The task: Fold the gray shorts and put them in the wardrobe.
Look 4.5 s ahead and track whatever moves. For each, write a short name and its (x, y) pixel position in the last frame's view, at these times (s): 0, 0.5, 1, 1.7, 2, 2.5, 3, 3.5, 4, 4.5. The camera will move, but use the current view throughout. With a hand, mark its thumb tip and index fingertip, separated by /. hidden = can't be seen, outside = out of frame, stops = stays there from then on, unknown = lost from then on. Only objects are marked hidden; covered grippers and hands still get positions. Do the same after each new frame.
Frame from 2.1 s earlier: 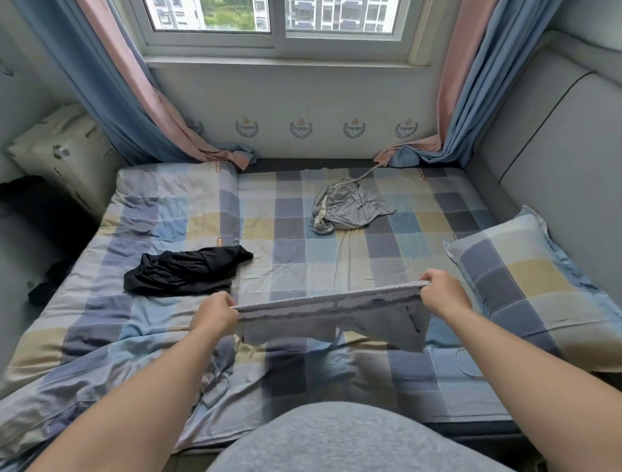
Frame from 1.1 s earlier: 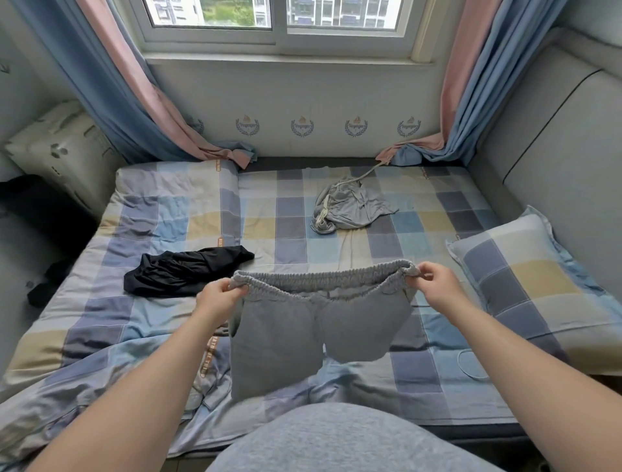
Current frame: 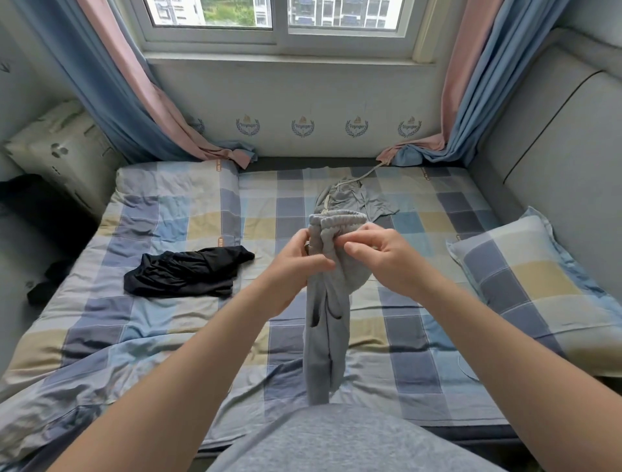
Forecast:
gray shorts: (330, 292) (352, 292) (382, 288) (376, 305) (365, 368) (364, 381) (360, 367) (358, 373) (381, 424) (426, 405)
left hand: (334, 265)/(333, 239) (333, 264)/(340, 247) (337, 242)/(339, 230) (341, 327)/(340, 324) (341, 441)/(341, 437) (337, 423)/(338, 425) (339, 370)/(321, 364) (340, 368)/(322, 373) (355, 408)/(336, 415) (388, 376)/(374, 381)
right hand: (344, 244)/(330, 244) (384, 278)/(369, 267) (395, 245)/(397, 228) (404, 329)/(402, 315) (407, 439)/(398, 425) (391, 423)/(391, 419) (387, 352)/(392, 349) (377, 370)/(386, 370) (406, 412)/(409, 417) (464, 392)/(467, 387)

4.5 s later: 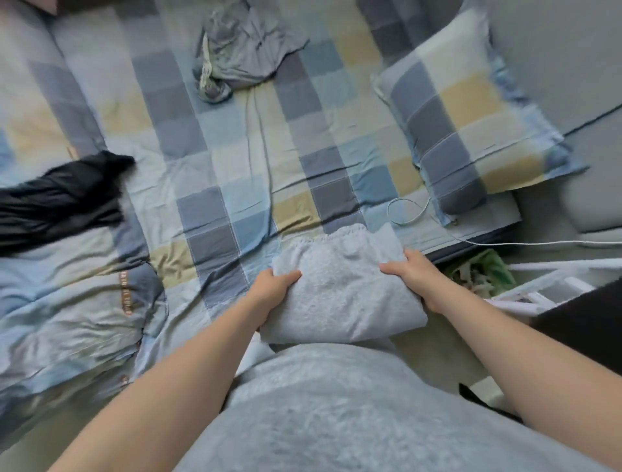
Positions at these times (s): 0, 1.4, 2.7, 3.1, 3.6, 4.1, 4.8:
gray shorts: (342, 287) outside outside outside outside outside outside
left hand: (301, 272)/(291, 277) outside outside outside outside outside outside

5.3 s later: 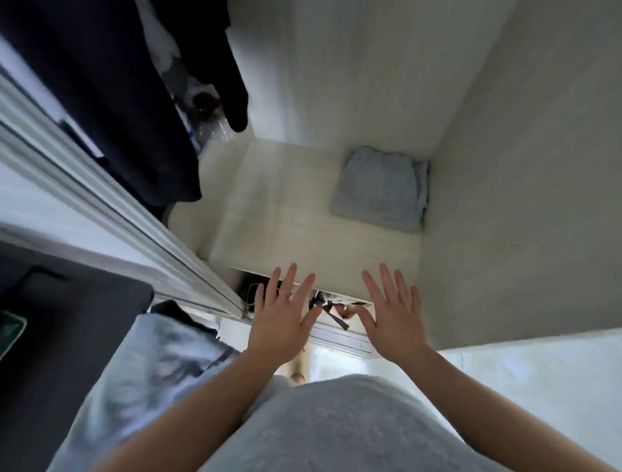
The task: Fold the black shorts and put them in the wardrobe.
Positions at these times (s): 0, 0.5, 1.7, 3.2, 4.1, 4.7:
left hand: (318, 304)/(310, 274) outside/(260, 450) unknown
right hand: (359, 304)/(367, 271) (348, 465)/(325, 398) unknown

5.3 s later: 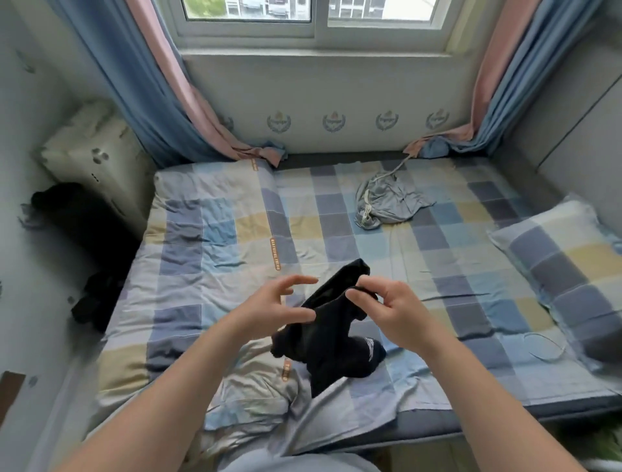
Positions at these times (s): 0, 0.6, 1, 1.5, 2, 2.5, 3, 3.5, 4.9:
black shorts: (328, 331) (244, 323) (285, 291) (487, 332) (473, 317) (400, 283) (429, 271) (481, 326) (426, 304)
left hand: (314, 312)/(320, 282) (209, 212)/(222, 229) (242, 216)/(256, 225) (429, 310)/(417, 285) (437, 267)/(438, 289) (391, 214)/(388, 217) (407, 206)/(406, 213) (448, 257)/(441, 259) (430, 252)/(440, 252)
right hand: (348, 291)/(366, 308) (308, 296)/(301, 289) (367, 269)/(369, 279) (436, 238)/(458, 255) (507, 210)/(498, 196) (438, 284)/(429, 272) (446, 290)/(448, 290) (466, 270)/(461, 269) (413, 298)/(411, 303)

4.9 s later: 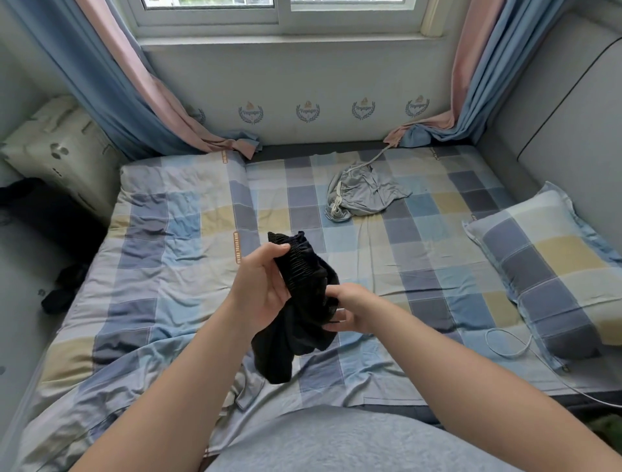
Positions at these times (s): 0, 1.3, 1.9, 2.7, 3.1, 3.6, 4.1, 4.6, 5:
black shorts: (299, 304) (305, 322) (325, 310) (318, 304) (327, 304) (307, 332) (313, 268) (308, 335) (312, 385)
left hand: (291, 249)/(303, 249) (229, 289)/(242, 286) (256, 290)/(264, 273) (304, 251)/(313, 240) (321, 269)/(321, 244) (291, 288)/(293, 271) (290, 257)/(285, 243) (295, 384)/(298, 374) (295, 470)/(298, 462)
right hand: (315, 296)/(315, 301) (415, 273)/(398, 261) (395, 264)/(373, 240) (336, 244)/(330, 246) (356, 222)/(351, 215) (335, 281)/(328, 275) (339, 241)/(335, 242) (343, 380)/(337, 377) (345, 468)/(338, 468)

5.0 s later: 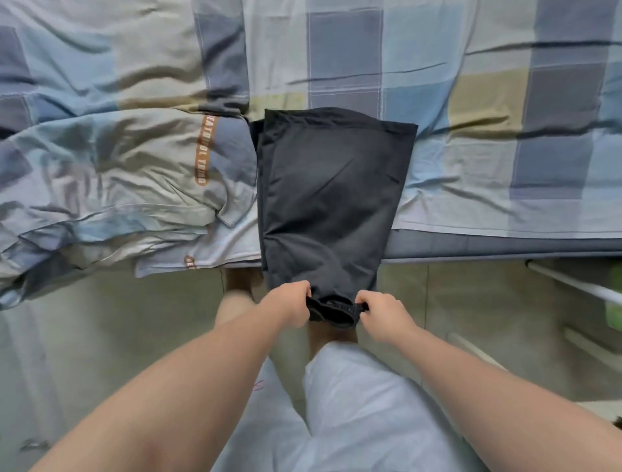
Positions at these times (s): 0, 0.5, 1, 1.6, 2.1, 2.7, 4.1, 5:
black shorts: (330, 209) (332, 182) (330, 176) (314, 203) (286, 227) (282, 331) outside outside
left hand: (303, 310)/(306, 301) (318, 174)/(308, 162) (297, 171)/(254, 168) (292, 198)/(281, 192) (262, 222)/(256, 217) (262, 295)/(263, 286) outside outside
right hand: (368, 313)/(358, 311) (367, 177)/(368, 177) (371, 169)/(401, 164) (338, 204)/(362, 203) (303, 227)/(339, 230) (317, 343)/(327, 333) outside outside

